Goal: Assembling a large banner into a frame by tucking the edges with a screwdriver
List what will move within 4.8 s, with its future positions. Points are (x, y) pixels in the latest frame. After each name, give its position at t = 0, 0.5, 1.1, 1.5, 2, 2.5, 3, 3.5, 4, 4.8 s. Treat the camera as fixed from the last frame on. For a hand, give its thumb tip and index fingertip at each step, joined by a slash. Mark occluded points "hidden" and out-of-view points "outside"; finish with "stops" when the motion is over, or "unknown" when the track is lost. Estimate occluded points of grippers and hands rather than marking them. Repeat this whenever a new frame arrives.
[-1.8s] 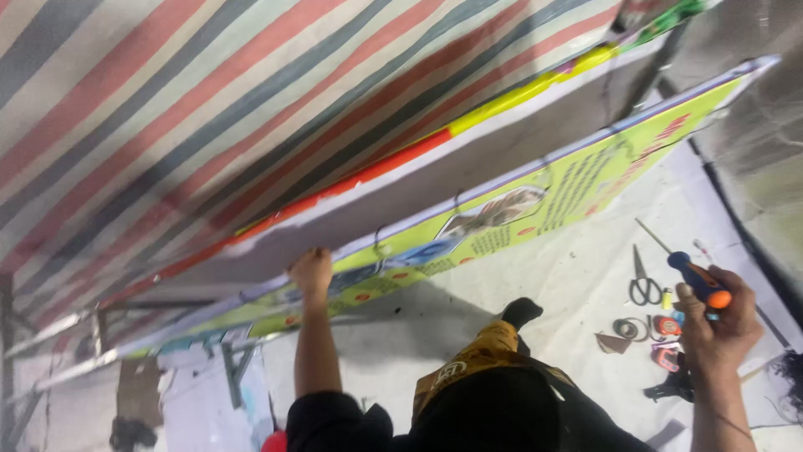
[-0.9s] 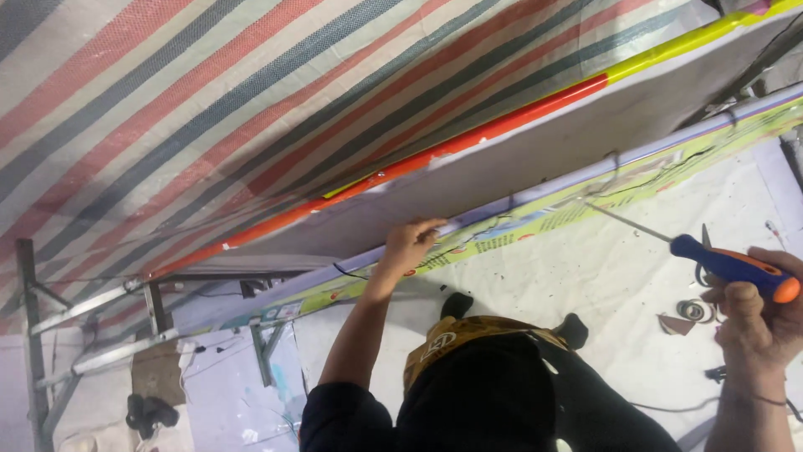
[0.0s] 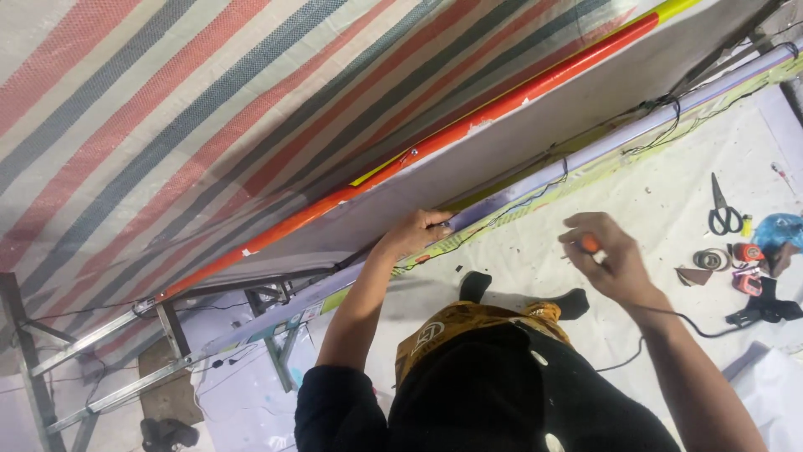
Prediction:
blue and orange screwdriver: (592, 246) (550, 233) (545, 226) (604, 195) (520, 202) (483, 195) (447, 195) (436, 197) (427, 213) (444, 213)
right hand: (565, 244)/(566, 233) (522, 229)/(508, 193) (528, 231)/(512, 183) (566, 199)/(584, 173) (515, 211)/(525, 176) (464, 205)/(478, 167) (427, 207)/(437, 175) (416, 210)/(428, 180) (407, 222)/(416, 195) (424, 216)/(432, 194)

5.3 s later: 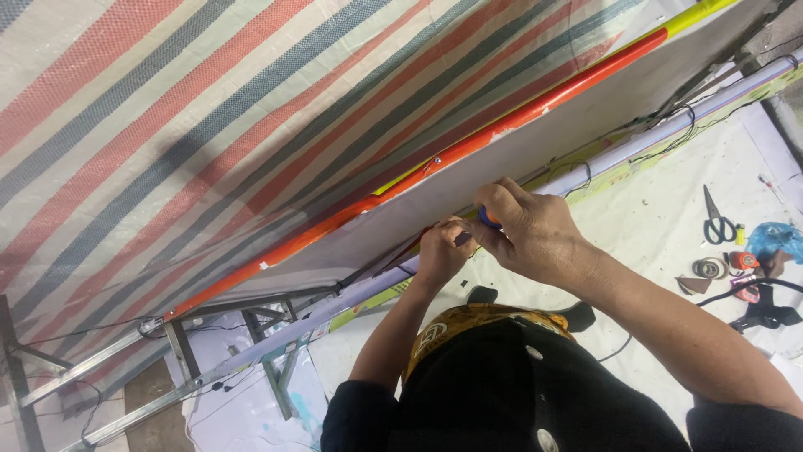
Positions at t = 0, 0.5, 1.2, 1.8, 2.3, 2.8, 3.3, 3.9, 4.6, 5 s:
blue and orange screwdriver: (487, 217) (479, 225) (475, 232) (475, 233) (485, 228) (489, 232) (485, 235) (487, 233) (495, 226) (495, 224)
right hand: (469, 222)/(475, 199) (466, 230)/(470, 207) (469, 246)/(466, 223) (481, 237)/(473, 225) (477, 236)/(501, 218) (493, 231)/(481, 200) (494, 234)/(489, 227) (484, 220)/(502, 218) (514, 228)/(496, 212) (516, 225)/(501, 212)

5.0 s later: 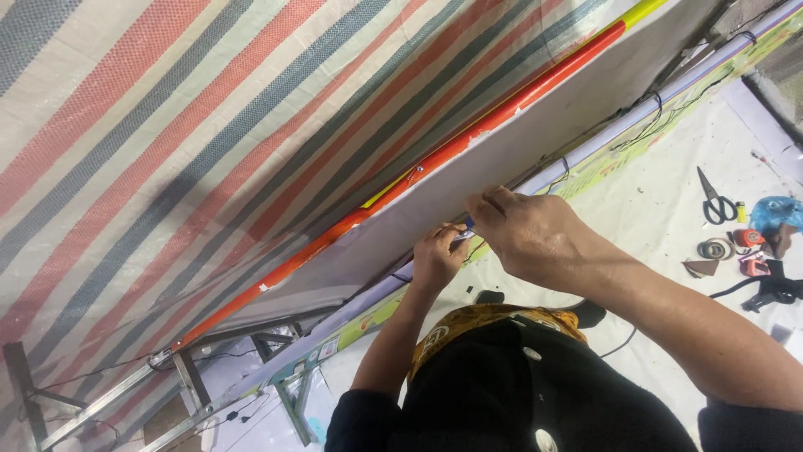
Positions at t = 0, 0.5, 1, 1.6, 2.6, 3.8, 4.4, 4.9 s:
right hand: (492, 222)/(476, 211) (475, 228)/(486, 218) (489, 226)/(470, 208) (484, 227)/(471, 216) (471, 231)/(473, 206) (468, 234)/(465, 216) (468, 232)/(466, 203) (476, 233)/(456, 214)

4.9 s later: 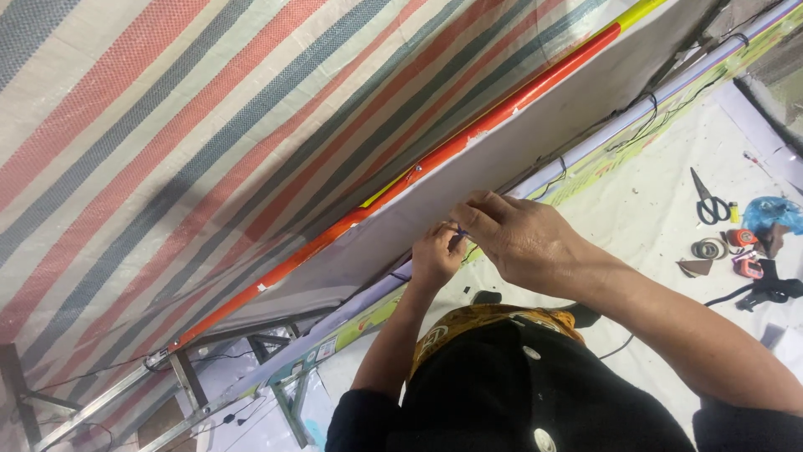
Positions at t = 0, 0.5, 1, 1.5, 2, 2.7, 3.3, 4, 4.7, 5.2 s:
blue and orange screwdriver: (463, 230) (460, 234) (463, 224) (476, 218) (463, 234) (466, 226) (467, 227) (473, 207) (512, 206) (585, 245)
right hand: (477, 231)/(456, 212) (466, 236)/(450, 215) (462, 232)/(459, 208) (468, 228)/(480, 207) (470, 237)/(446, 215) (463, 232)/(457, 203) (465, 236)/(448, 214) (470, 216)/(461, 184) (511, 209)/(513, 192) (592, 251)/(620, 237)

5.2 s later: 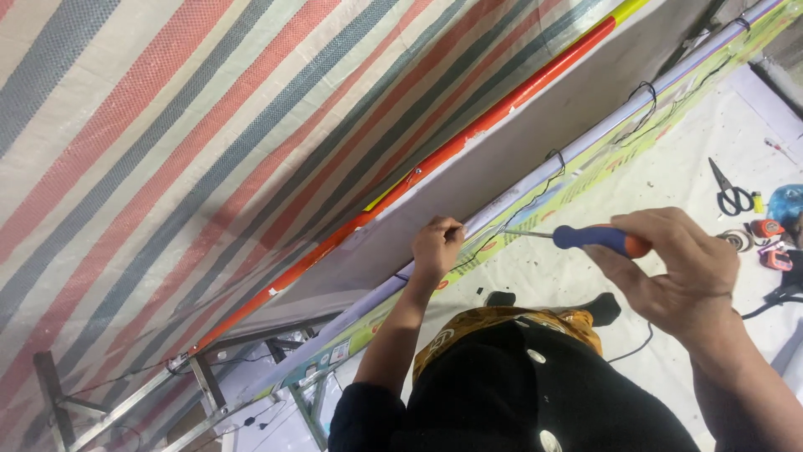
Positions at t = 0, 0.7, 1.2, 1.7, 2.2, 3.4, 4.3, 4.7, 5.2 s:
blue and orange screwdriver: (580, 237) (663, 277) (718, 327) (731, 363) (744, 373) (711, 363) (695, 350) (745, 364) (714, 349)
left hand: (461, 229)/(463, 231) (466, 228)/(459, 242) (454, 218)/(454, 228) (469, 219)/(462, 220) (464, 217)/(457, 231) (456, 223)/(452, 217) (471, 244)/(462, 228) (428, 257)/(411, 234) (377, 292)/(373, 295)
right hand: (587, 243)/(614, 228) (691, 285)/(720, 268) (746, 336)/(779, 323) (756, 373)/(791, 357) (766, 384)/outside (743, 370)/(769, 346) (720, 353)/(741, 335) (778, 363)/outside (739, 342)/(773, 314)

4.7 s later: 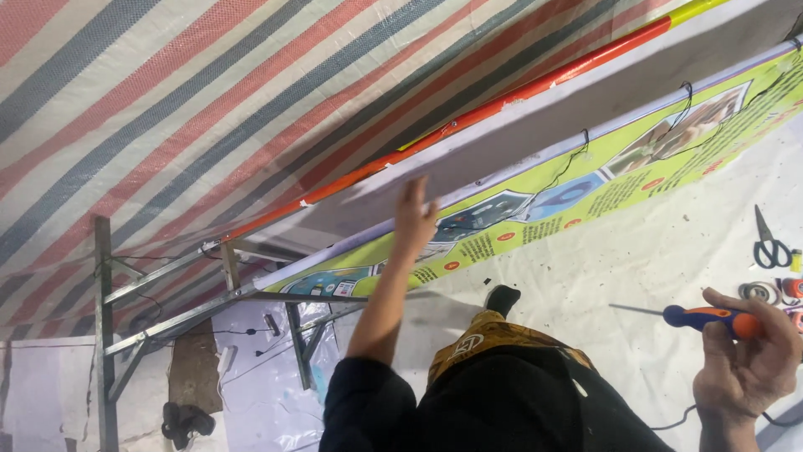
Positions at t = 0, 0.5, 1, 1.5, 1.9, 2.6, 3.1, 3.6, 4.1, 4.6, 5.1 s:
blue and orange screwdriver: (688, 318) (664, 303) (647, 277) (487, 242) (390, 258) (315, 269) (313, 275) (317, 276) stops
left hand: (438, 199)/(427, 176) (386, 227)/(382, 231) (385, 223)/(383, 232) (386, 226)/(387, 235) (352, 249)/(351, 227) (333, 273)/(335, 274) (331, 281)/(333, 282) stops
right hand: (717, 321)/(755, 305) (687, 299)/(722, 274) (636, 272)/(651, 245) (479, 251)/(469, 224) (376, 259)/(374, 238) (446, 273)/(467, 275) (478, 365)/(470, 391) (468, 363)/(470, 366) (457, 380)/(475, 363) (462, 384)/(476, 365) (471, 384)/(472, 360)

